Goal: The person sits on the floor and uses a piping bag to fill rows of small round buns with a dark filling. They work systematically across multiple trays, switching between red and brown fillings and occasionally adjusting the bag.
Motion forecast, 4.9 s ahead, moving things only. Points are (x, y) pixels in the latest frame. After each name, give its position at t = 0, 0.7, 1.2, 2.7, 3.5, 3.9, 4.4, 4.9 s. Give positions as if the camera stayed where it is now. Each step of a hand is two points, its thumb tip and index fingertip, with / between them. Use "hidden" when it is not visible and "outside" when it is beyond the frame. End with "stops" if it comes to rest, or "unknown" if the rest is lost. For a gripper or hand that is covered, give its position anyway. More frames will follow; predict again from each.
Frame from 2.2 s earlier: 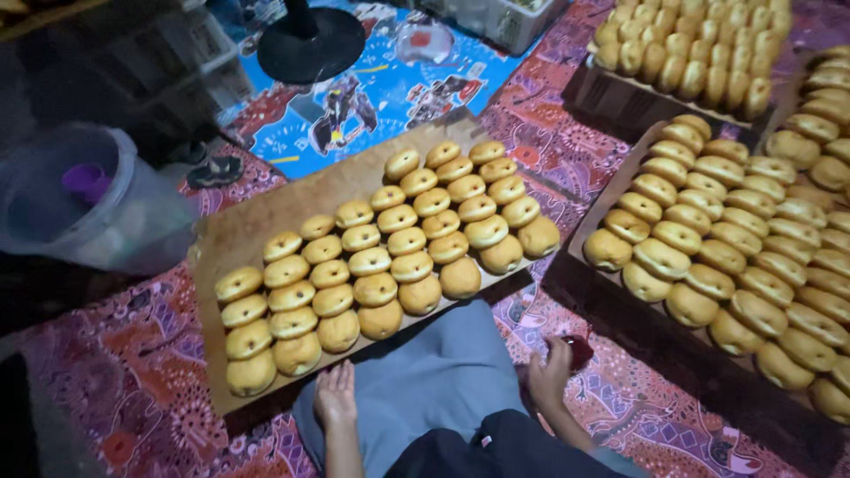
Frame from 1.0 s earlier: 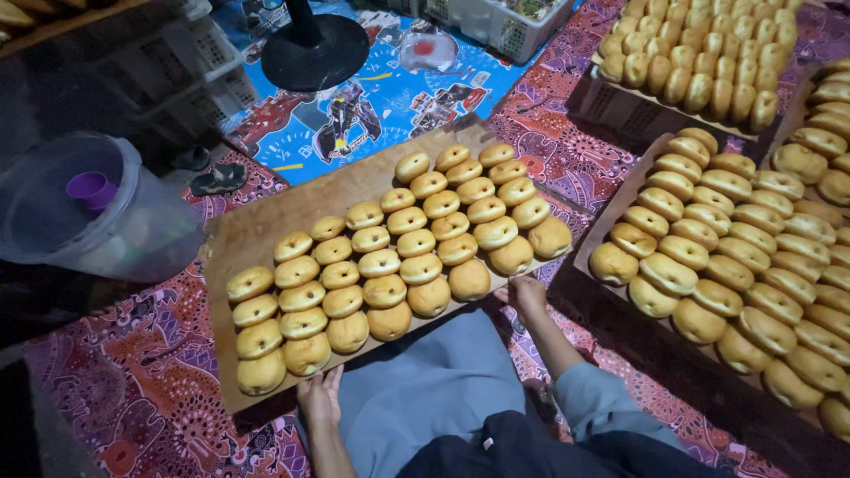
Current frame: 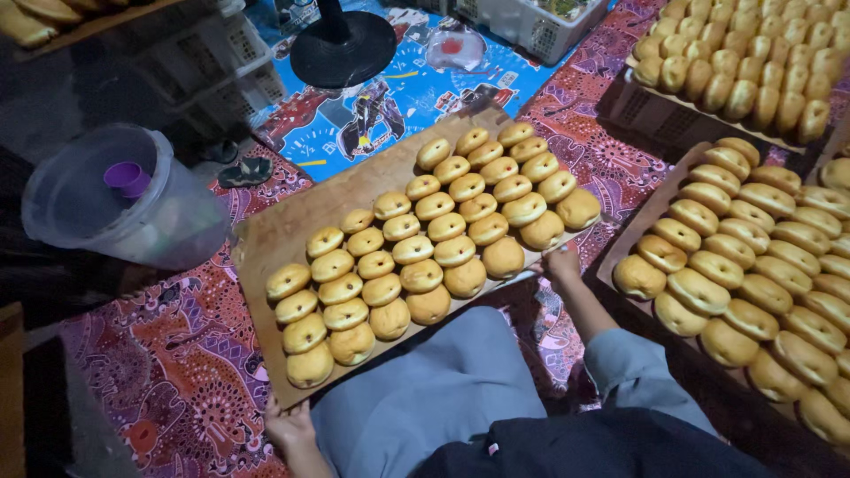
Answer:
partly filled wooden tray of buns: (412, 246) (409, 245) (405, 243) (389, 230) stops
full wooden tray of buns: (754, 279) (754, 279) (754, 279) (754, 279) (754, 279) (754, 279) (754, 279) outside
piping bag of brown filling: hidden hidden hidden (555, 411) (527, 422) (544, 474) (621, 472) (529, 383)
left hand: (273, 395)/(272, 376) (275, 382)/(277, 380) (268, 376)/(269, 374) (500, 375)/(503, 369) (510, 444)/(518, 373) outside/(559, 468) outside/(634, 459) (529, 395)/(526, 361)
right hand: (542, 247)/(541, 248) (539, 248)/(535, 251) (538, 243)/(531, 248) (569, 401)/(575, 397) (569, 427)/(567, 416) (572, 430)/(571, 420) (692, 415)/(672, 405) outside

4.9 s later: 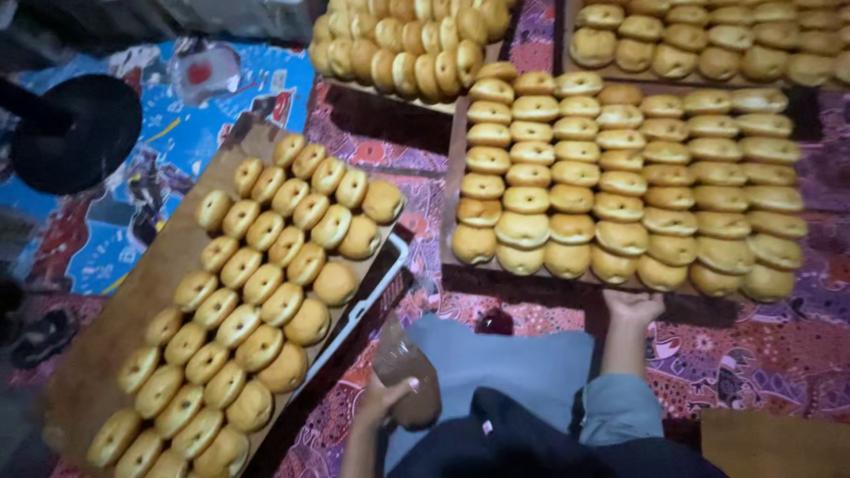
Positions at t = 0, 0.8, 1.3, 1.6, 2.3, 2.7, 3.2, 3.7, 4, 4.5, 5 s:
full wooden tray of buns: (622, 186) (595, 194) (594, 199) (592, 201) (579, 195) (569, 187) stops
piping bag of brown filling: (406, 376) (436, 409) (440, 408) (437, 410) (454, 400) (613, 379) (706, 391) (713, 395) (716, 396) (714, 390) (711, 391)
left hand: (414, 385)/(402, 353) (443, 412)/(429, 381) (446, 408)/(434, 378) (444, 409)/(433, 382) (462, 400)/(449, 373) (625, 400)/(627, 362) (719, 408)/(717, 389) (740, 393)/(731, 386) (743, 389)/(735, 379) (745, 378)/(735, 366) (740, 379)/(727, 366)
right hand: (665, 274)/(647, 245) (636, 291)/(614, 276) (628, 297)/(607, 283) (631, 301)/(609, 283) (617, 301)/(593, 290) (656, 349)/(630, 344) (717, 328)/(717, 326) (703, 322)/(702, 332) (703, 319)/(704, 327) (707, 313)/(707, 321) (709, 315)/(704, 326)

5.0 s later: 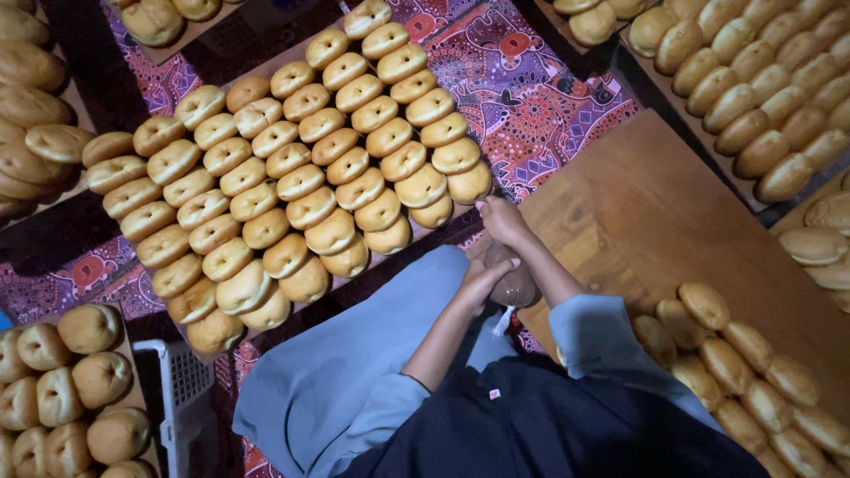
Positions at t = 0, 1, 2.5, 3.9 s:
piping bag of brown filling: (511, 271) (516, 262) (502, 251) (496, 209)
left hand: (515, 261)/(508, 244) (524, 257)/(514, 234) (497, 241)/(499, 224) (487, 191)/(487, 180)
right hand: (479, 201)/(484, 209) (477, 198)/(487, 180) (458, 184)/(472, 194) (443, 163)/(461, 160)

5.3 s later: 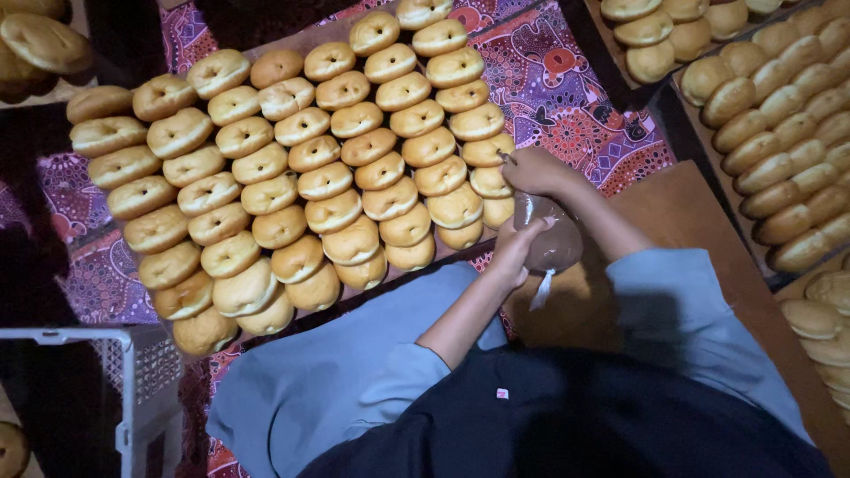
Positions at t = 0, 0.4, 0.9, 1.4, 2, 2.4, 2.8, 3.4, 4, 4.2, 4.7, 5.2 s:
piping bag of brown filling: (546, 231) (552, 229) (553, 212) (560, 201) (559, 199) (553, 188) (549, 163) (528, 180) (503, 217) (495, 194) (476, 190) (468, 200)
left hand: (547, 221)/(547, 208) (556, 217)/(557, 206) (558, 202)/(556, 189) (560, 191)/(560, 179) (558, 188)/(556, 175) (555, 186)/(551, 168) (553, 152)/(556, 139) (532, 159)/(531, 148) (501, 192)/(499, 175) (498, 180)/(493, 165) (480, 169)/(482, 160) (464, 165)/(458, 160)
right hand: (505, 171)/(514, 175) (506, 170)/(513, 150) (499, 160)/(506, 143) (497, 162)/(501, 151) (499, 147)/(503, 150) (514, 149)/(514, 130) (496, 133)/(492, 115) (470, 151)/(468, 141) (446, 175)/(459, 179) (449, 148)/(457, 147) (432, 143)/(438, 125) (420, 167)/(431, 172)

